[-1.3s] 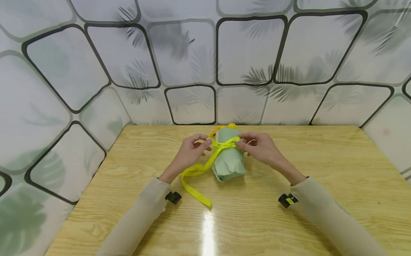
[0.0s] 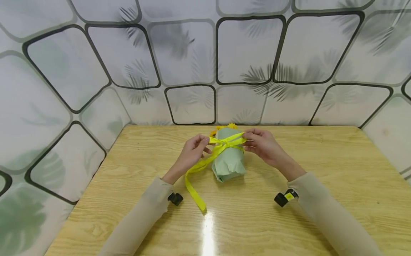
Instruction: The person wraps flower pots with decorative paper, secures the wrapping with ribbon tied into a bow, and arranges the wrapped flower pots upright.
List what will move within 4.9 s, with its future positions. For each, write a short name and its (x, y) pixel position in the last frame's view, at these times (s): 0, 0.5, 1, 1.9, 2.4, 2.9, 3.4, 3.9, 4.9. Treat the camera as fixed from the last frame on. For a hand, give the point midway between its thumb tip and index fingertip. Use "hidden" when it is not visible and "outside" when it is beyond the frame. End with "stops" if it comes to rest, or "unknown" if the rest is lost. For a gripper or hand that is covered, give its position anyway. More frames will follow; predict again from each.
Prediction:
left hand: (209, 141) (215, 136) (211, 138) (210, 135) (210, 138) (209, 138) (206, 132) (205, 131) (208, 137)
right hand: (242, 135) (233, 136) (237, 141) (243, 133) (243, 133) (248, 132) (240, 134) (219, 146) (242, 142)

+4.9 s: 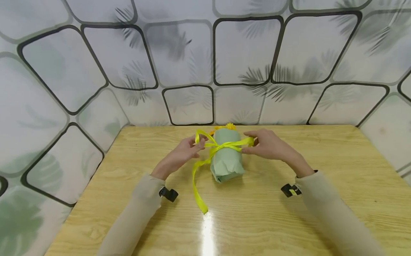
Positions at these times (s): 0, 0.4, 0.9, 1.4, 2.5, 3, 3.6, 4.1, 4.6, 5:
yellow ribbon: (217, 147) (218, 146) (216, 149) (217, 148) (228, 150) (223, 150) (212, 152) (212, 152) stops
left hand: (206, 138) (206, 127) (211, 141) (202, 138) (220, 142) (208, 159) (209, 160) (204, 161) (203, 154) (206, 150)
right hand: (240, 143) (240, 139) (244, 136) (241, 138) (225, 155) (261, 163) (215, 155) (218, 154) (219, 149) (218, 150)

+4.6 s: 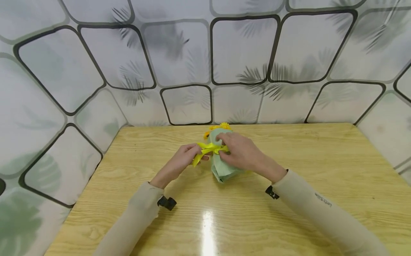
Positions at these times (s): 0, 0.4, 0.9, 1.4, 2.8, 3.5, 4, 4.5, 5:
green paper-wrapped pot of yellow flowers: (223, 154) (222, 154) (221, 154) (224, 153) (227, 152) (227, 152) (227, 152) (228, 152) (224, 131)
yellow ribbon: (211, 149) (210, 148) (210, 148) (216, 150) (224, 147) (222, 148) (223, 148) (223, 150) (225, 146)
left hand: (202, 153) (204, 149) (201, 154) (200, 166) (207, 142) (206, 153) (213, 161) (218, 159) (214, 142)
right hand: (217, 148) (216, 149) (216, 149) (225, 150) (243, 154) (237, 155) (236, 158) (237, 158) (234, 137)

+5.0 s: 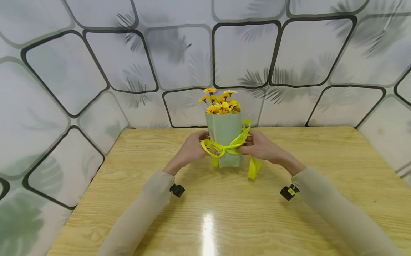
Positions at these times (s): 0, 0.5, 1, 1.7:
yellow ribbon: (226, 149) (225, 155) (225, 161) (226, 163)
left hand: (216, 144) (215, 147) (215, 151) (207, 170)
right hand: (235, 140) (233, 144) (233, 149) (254, 171)

